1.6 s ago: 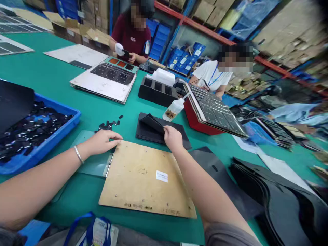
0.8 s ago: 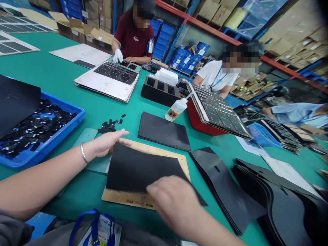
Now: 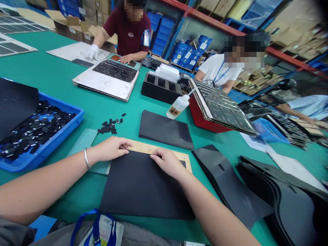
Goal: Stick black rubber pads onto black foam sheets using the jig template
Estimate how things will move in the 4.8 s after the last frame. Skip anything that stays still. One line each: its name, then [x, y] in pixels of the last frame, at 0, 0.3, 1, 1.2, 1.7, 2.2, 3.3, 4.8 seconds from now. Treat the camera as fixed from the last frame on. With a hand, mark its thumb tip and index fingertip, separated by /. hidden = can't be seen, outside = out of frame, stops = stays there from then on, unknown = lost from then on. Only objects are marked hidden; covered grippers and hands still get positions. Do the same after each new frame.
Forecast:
black foam sheet: [146, 186] [149, 177] [151, 176] [151, 175] [149, 176] [149, 175] [157, 175] [157, 175]
left hand: [129, 151]/[133, 146] [129, 144]/[133, 144] [129, 147]/[134, 145] [129, 156]/[135, 146] [132, 165]/[135, 147] [130, 166]/[134, 146] [129, 165]/[134, 146] [139, 226]/[154, 205]
right hand: [152, 155]/[152, 159] [156, 151]/[157, 152] [156, 149]/[158, 152] [156, 149]/[158, 152] [155, 153]/[152, 148] [151, 149]/[151, 152] [185, 157]/[182, 157] [262, 228]/[249, 213]

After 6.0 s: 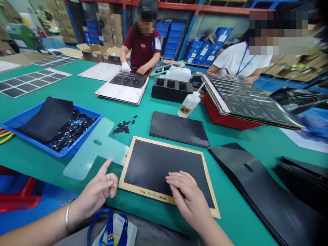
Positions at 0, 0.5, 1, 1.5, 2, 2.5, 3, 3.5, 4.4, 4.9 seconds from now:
translucent T-shaped jig template: [98, 146] [154, 168] stops
small black rubber pad: hidden hidden hidden [125, 124] [130, 125] [149, 152] [146, 155] [150, 157] [153, 162] [152, 161]
left hand: [113, 176]/[112, 157] [126, 128]/[126, 126] [125, 127]/[124, 129] [125, 125]/[124, 127] [130, 122]/[131, 124] [149, 149]/[150, 151] [148, 149]/[148, 151] [148, 148]/[146, 151] [152, 159]/[146, 159] [150, 162]/[150, 170]
right hand: [173, 186]/[166, 183] [178, 169]/[174, 167] [174, 169]/[170, 168] [174, 170]/[169, 168] [173, 167]/[169, 166] [149, 157]/[149, 146] [149, 159]/[145, 156] [156, 159]/[155, 160] [156, 162]/[160, 169] [153, 160]/[155, 163]

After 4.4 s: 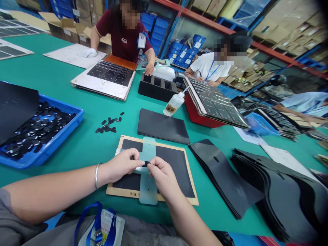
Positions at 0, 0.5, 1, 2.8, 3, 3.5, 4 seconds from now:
left hand: [145, 161]/[138, 161] [143, 164]/[143, 172] [142, 164]/[141, 170] [143, 161]/[146, 161] [143, 160]/[146, 160] [145, 161]/[149, 163] [146, 164]/[148, 166]
right hand: [149, 163]/[152, 171] [146, 162]/[148, 165] [148, 163]/[144, 164] [242, 177]/[233, 175] [170, 173]/[167, 160] [152, 177]/[149, 160] [153, 178]/[150, 160]

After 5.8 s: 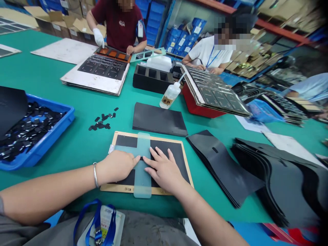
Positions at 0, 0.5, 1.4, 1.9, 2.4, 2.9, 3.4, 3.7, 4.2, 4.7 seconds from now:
black foam sheet: [153, 163] [153, 163] [147, 163] [189, 163] [223, 163] [220, 163] stops
translucent T-shaped jig template: [140, 164] [115, 153] [109, 154] [130, 156] [140, 165] stops
small black rubber pad: [141, 158] [140, 159] [140, 159] [187, 154] [216, 151] stops
small black rubber pad: hidden hidden hidden hidden hidden [127, 166] [137, 155] [136, 158] [134, 162] [135, 162]
left hand: [131, 163]/[140, 158] [115, 140]/[117, 143] [112, 139]/[113, 141] [124, 143]/[130, 143] [135, 155]/[140, 152] [134, 150]/[143, 158] [137, 154]/[135, 160] [136, 157]/[136, 161] [134, 161]/[136, 165] [135, 162]/[136, 166]
right hand: [145, 168]/[143, 158] [174, 161]/[176, 147] [176, 172]/[173, 173] unknown

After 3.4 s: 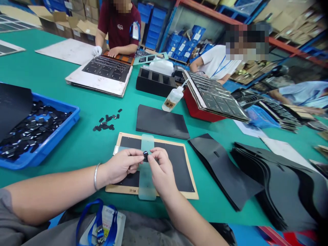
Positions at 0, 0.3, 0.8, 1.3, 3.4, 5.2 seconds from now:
small black rubber pad: [146, 156] [144, 159] [142, 163] [142, 163] [146, 161] [221, 154]
left hand: [144, 156]/[142, 161] [143, 159]/[142, 162] [140, 163]/[142, 167] [141, 164]/[142, 168] [145, 158]/[149, 160] [135, 148]/[138, 146]
right hand: [150, 156]/[149, 161] [149, 160]/[149, 156] [147, 161]/[143, 163] [147, 163]/[142, 163] unknown

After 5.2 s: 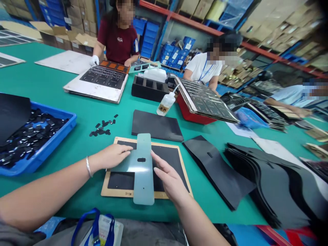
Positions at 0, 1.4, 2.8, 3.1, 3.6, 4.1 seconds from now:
black foam sheet: [156, 167] [144, 169] [212, 162] stops
translucent T-shaped jig template: [139, 165] [102, 161] [140, 168] stops
small black rubber pad: hidden hidden [132, 167] [135, 165] [140, 162] [138, 164]
left hand: [129, 151]/[133, 149] [115, 141]/[111, 145] [139, 155]/[146, 164] [135, 152]/[136, 168] [141, 162]/[138, 167] [136, 163]/[136, 169]
right hand: [155, 169]/[150, 154] [178, 165]/[180, 157] [225, 168]/[229, 160] [134, 166]/[131, 164] [142, 163]/[142, 162] [141, 164]/[137, 163]

